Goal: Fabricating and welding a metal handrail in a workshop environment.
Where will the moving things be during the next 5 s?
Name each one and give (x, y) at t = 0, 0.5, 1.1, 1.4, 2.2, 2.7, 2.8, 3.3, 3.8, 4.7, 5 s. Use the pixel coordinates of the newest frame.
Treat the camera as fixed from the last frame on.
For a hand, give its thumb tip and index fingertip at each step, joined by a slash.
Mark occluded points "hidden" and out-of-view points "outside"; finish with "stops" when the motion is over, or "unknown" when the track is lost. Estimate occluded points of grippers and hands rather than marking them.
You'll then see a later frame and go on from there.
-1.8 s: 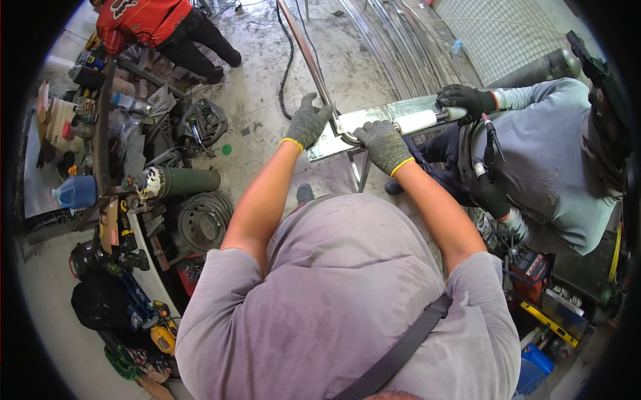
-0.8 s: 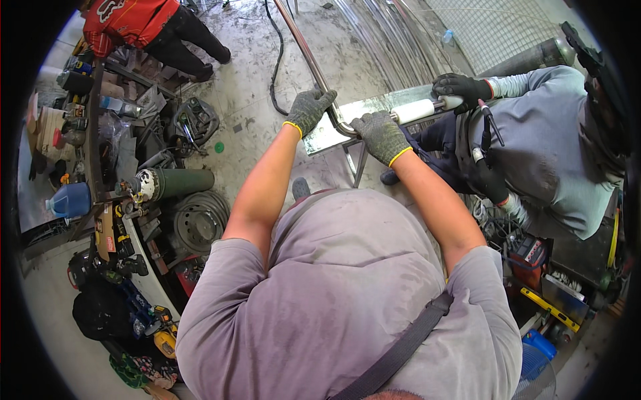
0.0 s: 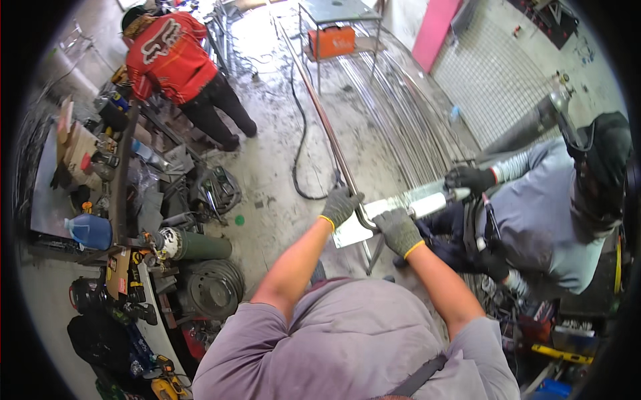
long stainless steel tube: (319, 108) (305, 94) (306, 98) (305, 98) (326, 117) (327, 110) stops
left hand: (363, 195)/(354, 199) (354, 191)/(346, 196) (353, 195)/(348, 194) (354, 196)/(347, 197) (369, 194)/(357, 200) (340, 190)/(336, 188) (316, 188)/(309, 200) (251, 235)/(245, 238) (232, 168)/(229, 170) (236, 91)/(236, 96) (240, 67)/(239, 71)
right hand: (380, 227)/(379, 223) (375, 221)/(372, 217) (377, 220)/(370, 215) (377, 220)/(372, 213) (386, 229)/(385, 214) (379, 242)/(376, 218) (367, 245)/(370, 218) (306, 217)/(306, 189) (283, 147)/(283, 123) (278, 41)/(287, 31) (274, 26)/(284, 18)

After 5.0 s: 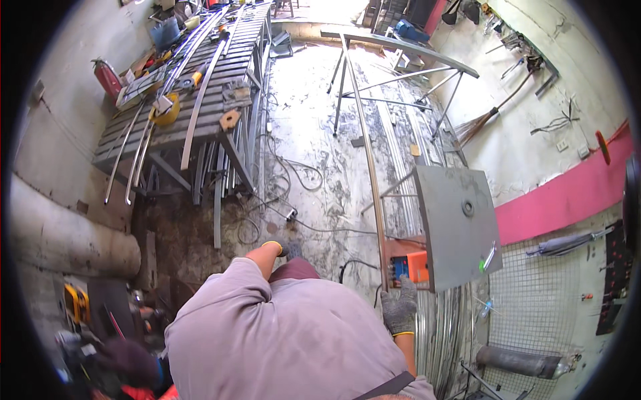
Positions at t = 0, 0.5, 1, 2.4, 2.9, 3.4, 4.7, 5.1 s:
long stainless steel tube: (372, 170) (372, 170) (372, 170) (372, 170) (372, 170) (372, 170) outside outside
left hand: (289, 246)/(285, 243) (253, 193)/(247, 193) (255, 168)/(252, 159) (339, 196)/(357, 193) (380, 357)/(390, 365) outside outside outside
right hand: (383, 294)/(403, 277) (363, 213)/(373, 185) (327, 144)/(332, 123) (421, 302)/(446, 315) outside outside outside outside

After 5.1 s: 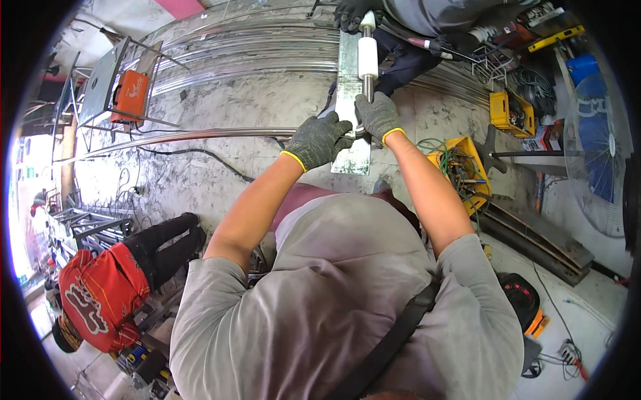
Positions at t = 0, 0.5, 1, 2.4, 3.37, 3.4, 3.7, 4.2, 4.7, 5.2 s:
long stainless steel tube: (200, 134) (193, 137) (200, 134) (216, 133) hidden hidden hidden hidden (293, 120) (231, 123)
elbowed steel tube with white sleeves: (368, 57) (367, 58) (370, 60) (367, 57) (354, 15) (352, 14) (261, 161) (315, 99) (367, 50) (368, 54)
left hand: (350, 144)/(347, 131) (352, 146)/(347, 131) (355, 146)/(352, 125) (354, 153)/(349, 129) (359, 134)/(331, 111) (360, 132)/(331, 111) (361, 127)/(325, 113) (374, 109)/(333, 93) (358, 147)/(318, 119) (355, 152)/(331, 121)
right hand: (356, 97)/(369, 103) (359, 91)/(366, 109) (366, 111)/(366, 120) (356, 111)/(371, 106) (336, 115)/(333, 103) (334, 119)/(331, 107) (345, 117)/(340, 106) (352, 99)/(348, 87) (345, 102)/(339, 93) (355, 107)/(374, 85)

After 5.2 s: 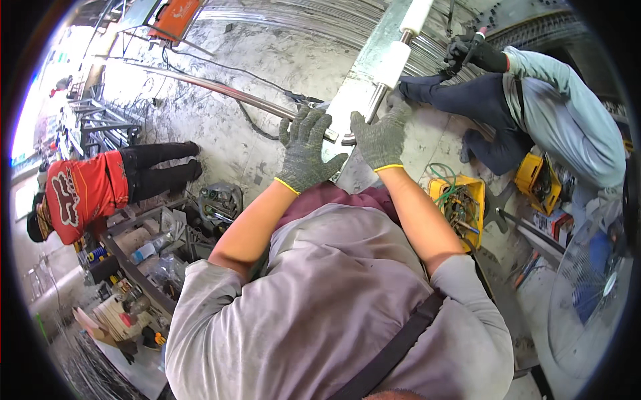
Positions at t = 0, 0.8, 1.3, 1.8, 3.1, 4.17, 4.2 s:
long stainless steel tube: (225, 91) (204, 96) (208, 98) (207, 93) (215, 95) (199, 90) (199, 90)
left hand: (341, 156)/(328, 117) (330, 159)/(318, 135) (321, 148)/(325, 123) (326, 146)/(330, 130) (335, 147)/(340, 133) stops
right hand: (359, 112)/(392, 97) (362, 120)/(376, 130) (346, 118)/(357, 124) (351, 112)/(362, 125) (353, 112)/(367, 127) (359, 119)/(369, 131) (360, 119)/(370, 131)

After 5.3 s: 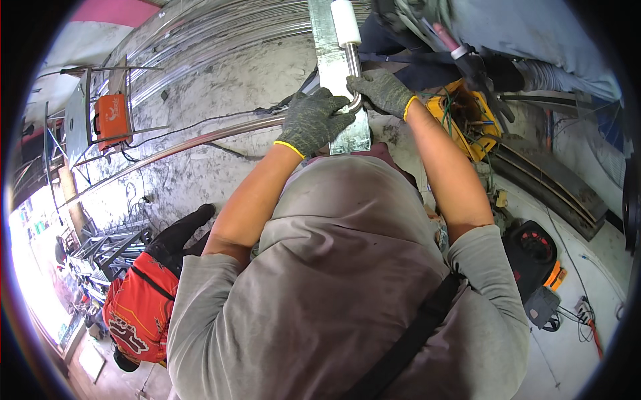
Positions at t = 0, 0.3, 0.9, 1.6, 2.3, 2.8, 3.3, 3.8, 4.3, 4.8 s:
long stainless steel tube: (190, 143) (190, 138) (172, 151) (187, 144) stops
right hand: (348, 86)/(353, 94) (346, 84)/(353, 88) (350, 89)/(357, 82) (351, 91)/(350, 86) (350, 91)/(352, 87) (358, 102)/(345, 83) (355, 104)/(344, 85) (353, 104)/(343, 85) (356, 98)/(346, 86) (356, 99)/(346, 88)

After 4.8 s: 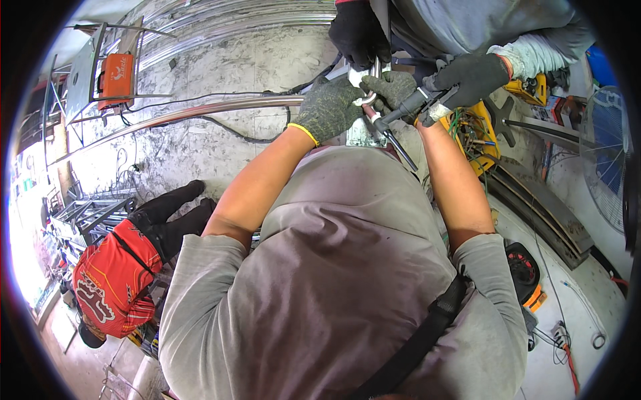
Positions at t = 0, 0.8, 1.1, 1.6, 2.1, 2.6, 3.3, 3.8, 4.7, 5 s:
long stainless steel tube: (195, 111) (187, 119) (192, 115) (196, 116) (196, 123) (196, 122) (195, 127) (199, 124) (200, 122) (195, 119)
elbowed steel tube with white sleeves: (381, 18) (373, 15) (381, 17) (388, 19) (397, 21) (398, 20) (396, 20) (404, 23) (400, 27) (394, 25)
left hand: (363, 109)/(361, 95) (359, 109)/(356, 95) (366, 113)/(362, 97) (372, 116)/(368, 101) (380, 122)/(375, 106) (379, 121)/(375, 106) (379, 126)/(374, 104) (383, 123)/(379, 109) (385, 123)/(384, 108) (377, 116)/(378, 104)
right hand: (371, 96)/(363, 83) (368, 94)/(359, 84) (374, 99)/(366, 84) (381, 102)/(371, 87) (389, 107)/(377, 91) (388, 106)/(378, 89) (399, 90)/(387, 82) (392, 109)/(384, 92) (384, 99)/(383, 101) (380, 86)/(384, 100)

